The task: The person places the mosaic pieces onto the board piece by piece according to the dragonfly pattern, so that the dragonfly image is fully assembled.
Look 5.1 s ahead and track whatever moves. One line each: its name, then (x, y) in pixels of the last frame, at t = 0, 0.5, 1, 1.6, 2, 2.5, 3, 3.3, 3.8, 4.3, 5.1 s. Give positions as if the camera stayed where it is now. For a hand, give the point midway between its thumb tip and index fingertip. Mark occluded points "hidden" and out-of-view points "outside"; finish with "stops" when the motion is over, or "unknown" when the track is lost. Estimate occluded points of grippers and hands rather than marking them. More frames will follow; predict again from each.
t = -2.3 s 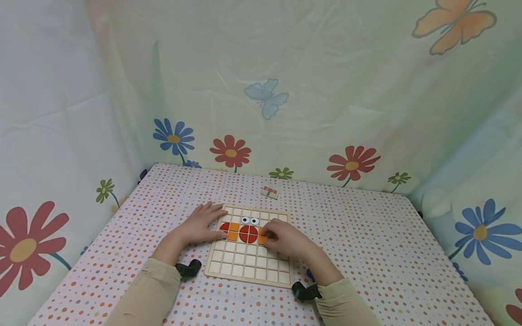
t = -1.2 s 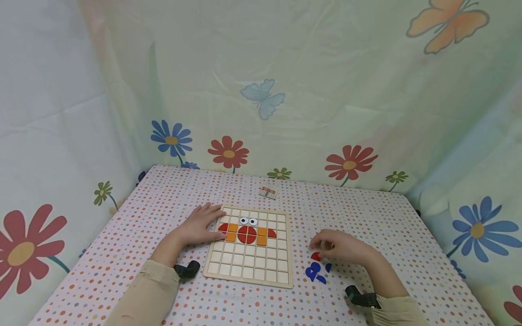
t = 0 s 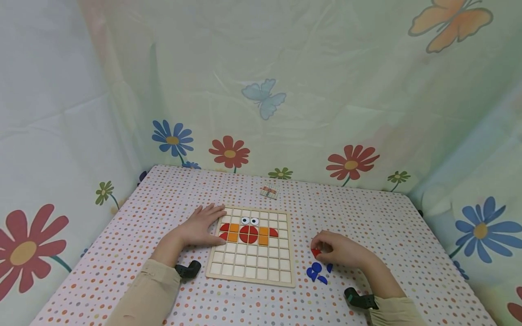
red quarter-circle piece: (316, 252) (314, 245) (297, 238) (276, 237) (274, 238) stops
right hand: (325, 253) (323, 247) (307, 239) (285, 239) (282, 241) (281, 240) (299, 239) (315, 245) (326, 263) (323, 261) (319, 260)

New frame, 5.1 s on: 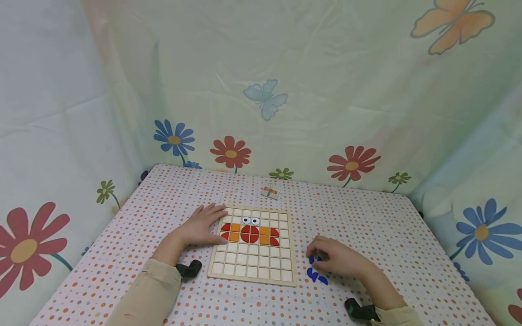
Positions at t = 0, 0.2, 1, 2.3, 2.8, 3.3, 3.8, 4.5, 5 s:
blue semicircle piece: (312, 259) (309, 255) (275, 243) (246, 247) stops
blue semicircle piece: (319, 264) (319, 264) (319, 264) (319, 264) (319, 264) (319, 264) (319, 264) (317, 257) (312, 252)
right hand: (320, 260) (318, 257) (283, 245) (255, 250) (267, 243) (311, 243) (326, 257) (326, 256) (322, 252)

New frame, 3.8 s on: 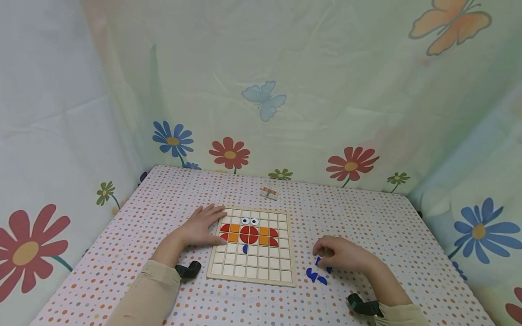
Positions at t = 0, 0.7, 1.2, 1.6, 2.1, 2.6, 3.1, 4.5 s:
blue semicircle piece: (318, 261) (317, 258) (312, 252) (296, 245) (269, 243) (253, 244) (251, 246) (251, 250)
right hand: (326, 258) (325, 256) (321, 253) (305, 246) (279, 245) (262, 247) (260, 248) (303, 239)

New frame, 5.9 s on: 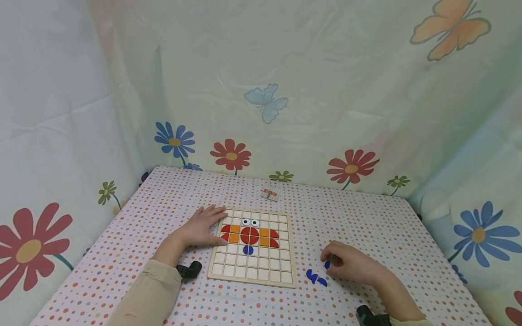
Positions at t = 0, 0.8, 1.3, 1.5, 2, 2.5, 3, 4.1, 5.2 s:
blue semicircle piece: (327, 264) (321, 260) (294, 250) (281, 249) (257, 250) (244, 256) stops
right hand: (334, 265) (331, 260) (305, 251) (291, 250) (267, 251) (253, 258) (252, 261) (288, 249) (318, 270)

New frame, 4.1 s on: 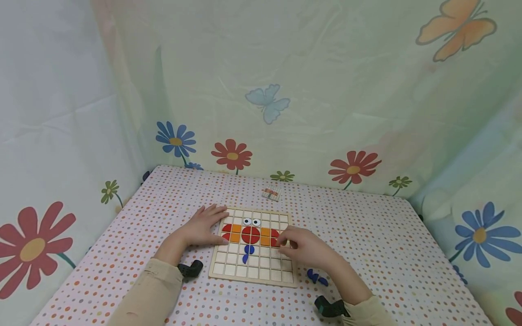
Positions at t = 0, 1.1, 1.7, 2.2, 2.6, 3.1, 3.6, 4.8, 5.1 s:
blue semicircle piece: (310, 273) hidden (313, 273) (312, 271) (313, 268) (312, 266) (309, 259) (257, 256) (256, 258)
left hand: (241, 227) (260, 240) (251, 229) (236, 226) (238, 223) unknown
right hand: (289, 248) (319, 271) (318, 267) (321, 270) (321, 270) (322, 268) (319, 259) (266, 257) (265, 258)

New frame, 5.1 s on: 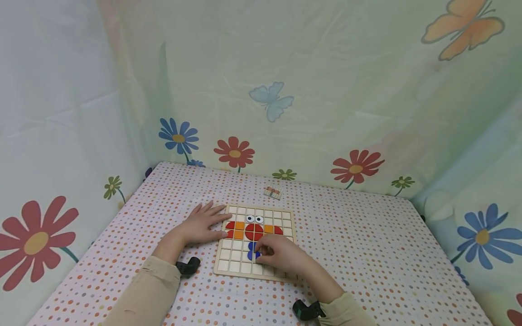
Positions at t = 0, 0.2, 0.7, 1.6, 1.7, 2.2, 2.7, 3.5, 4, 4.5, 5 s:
blue semicircle piece: (315, 279) (315, 279) (315, 279) (315, 279) (315, 279) (315, 279) (311, 263) (310, 260) (306, 257) (278, 252) (252, 258)
blue semicircle piece: (325, 280) (325, 280) (325, 280) (325, 280) (325, 280) (324, 275) (323, 270) hidden hidden hidden (323, 266)
right hand: (266, 256) (267, 256) (268, 256) (301, 250) (308, 253) (323, 274) (322, 261) (320, 262) (317, 258) (289, 254) (263, 260)

